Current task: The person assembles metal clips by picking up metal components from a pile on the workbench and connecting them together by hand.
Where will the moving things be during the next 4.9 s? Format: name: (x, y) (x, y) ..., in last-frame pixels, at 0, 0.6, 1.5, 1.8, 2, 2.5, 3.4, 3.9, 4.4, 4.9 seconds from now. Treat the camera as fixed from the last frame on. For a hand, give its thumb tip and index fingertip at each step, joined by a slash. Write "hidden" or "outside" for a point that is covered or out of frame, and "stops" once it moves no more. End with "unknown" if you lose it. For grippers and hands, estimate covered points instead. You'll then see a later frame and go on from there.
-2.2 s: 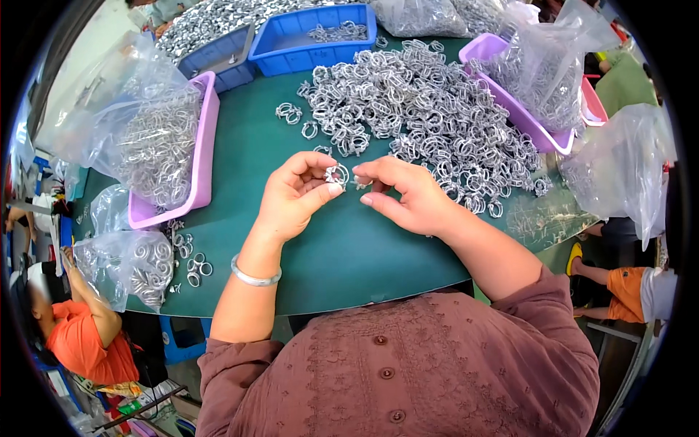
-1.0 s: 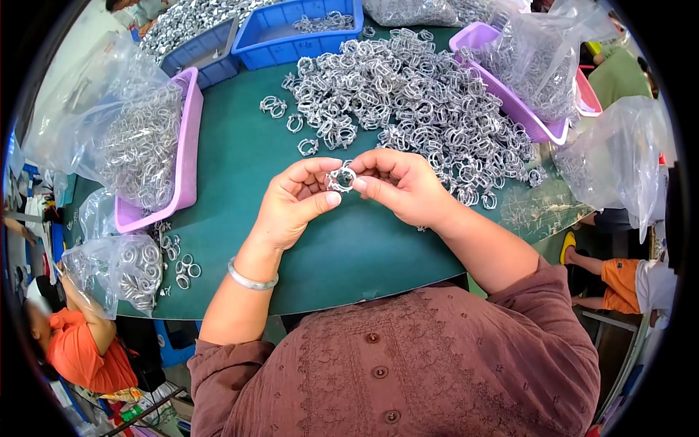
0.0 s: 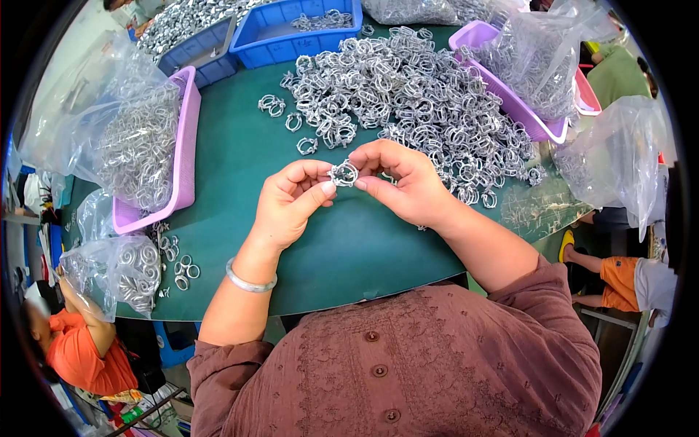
silver wire hose clamp: (344, 174) (338, 165) (280, 180) (285, 184) (289, 186) (299, 193) stops
silver wire hose clamp: hidden hidden (321, 176) (322, 175) (333, 172) (342, 171) stops
left hand: (328, 184)/(330, 166) (321, 172)/(330, 161) (310, 175)/(305, 155) (326, 189)/(315, 163) (338, 189)/(327, 157) (342, 190)/(328, 160) (334, 188)/(333, 163) (332, 189)/(332, 164) (333, 190)/(332, 164) (333, 184)/(333, 169)
right hand: (360, 182)/(354, 160) (361, 178)/(352, 152) (363, 174)/(353, 154) (362, 176)/(352, 160) (357, 180)/(349, 162) (357, 182)/(349, 174) (363, 180)/(353, 154) (365, 180)/(353, 153) (363, 181)/(353, 155) (361, 181)/(354, 161)

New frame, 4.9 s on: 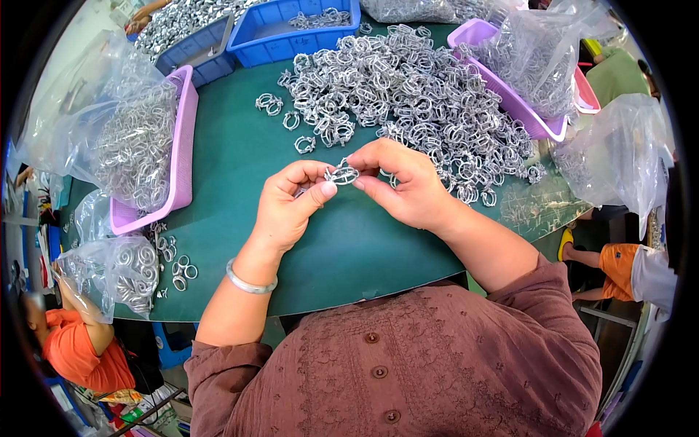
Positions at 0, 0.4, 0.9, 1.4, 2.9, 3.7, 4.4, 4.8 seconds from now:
silver wire hose clamp: (299, 191) (299, 193) (302, 196) (301, 194) hidden (311, 213) stops
silver wire hose clamp: (342, 175) (346, 172) (344, 176) (342, 174) hidden (317, 200) stops
left hand: (333, 185)/(332, 170) (331, 183)/(333, 173) (336, 193)/(336, 163) (334, 190)/(334, 164) (339, 184)/(345, 163) (323, 169)/(333, 172) stops
right hand: (361, 182)/(354, 162) (362, 179)/(356, 166) (359, 179)/(351, 170) (358, 177)/(348, 170) (367, 164)/(357, 153) (356, 187)/(347, 161) stops

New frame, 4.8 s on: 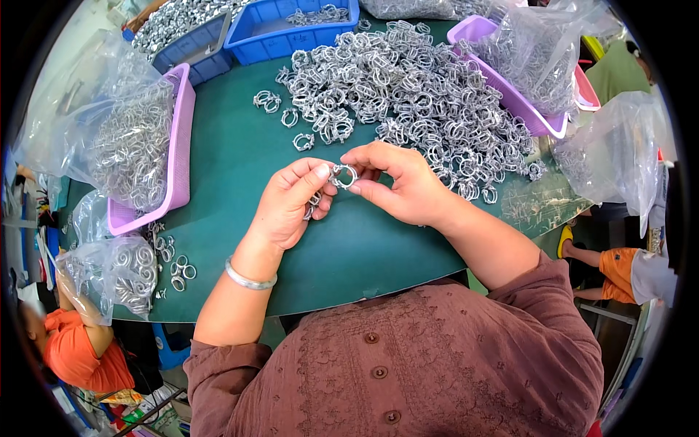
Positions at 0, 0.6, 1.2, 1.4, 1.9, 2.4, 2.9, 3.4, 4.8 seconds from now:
silver wire hose clamp: (308, 212) (307, 213) (307, 212) hidden hidden hidden (287, 198) hidden hidden
silver wire hose clamp: (315, 200) (313, 201) (312, 201) (303, 183) (302, 185) (303, 186) (295, 186) hidden hidden
silver wire hose clamp: (343, 176) (342, 175) (344, 172) (345, 172) (344, 173) (342, 174) (294, 162) hidden hidden
silver wire hose clamp: (304, 141) (304, 141) (304, 141) (304, 141) (304, 141) (304, 141) (304, 141) (306, 143) (350, 173)
left hand: (323, 165)/(333, 171) (320, 167)/(330, 168) (323, 171)/(329, 166) (331, 182)/(331, 163) (335, 189)/(328, 151) (332, 189)/(332, 155) (289, 173)/(304, 142) (301, 157)/(303, 144) (351, 184)/(341, 183)

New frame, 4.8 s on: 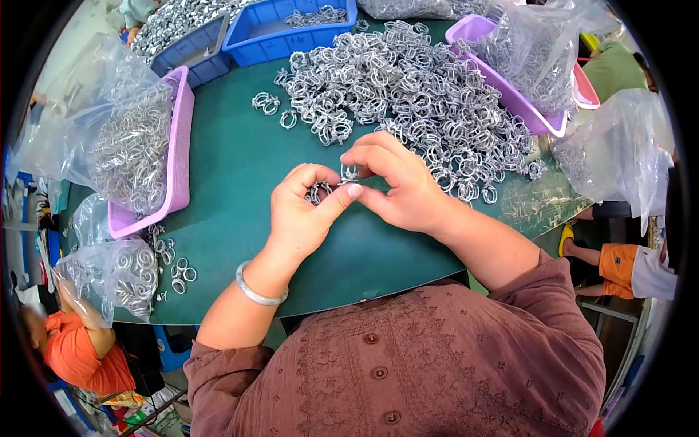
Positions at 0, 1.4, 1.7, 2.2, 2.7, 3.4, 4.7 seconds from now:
left hand: (350, 185)/(340, 184) (337, 182)/(335, 157) (338, 184)/(337, 157) (339, 184)/(336, 161) (335, 184)/(335, 159) (335, 185)/(330, 177) (337, 188)/(332, 169)
right hand: (356, 188)/(349, 160) (358, 182)/(350, 155) (357, 181)/(352, 157) (358, 179)/(351, 158) (357, 173)/(350, 157) (358, 180)/(350, 165) (362, 182)/(350, 154)

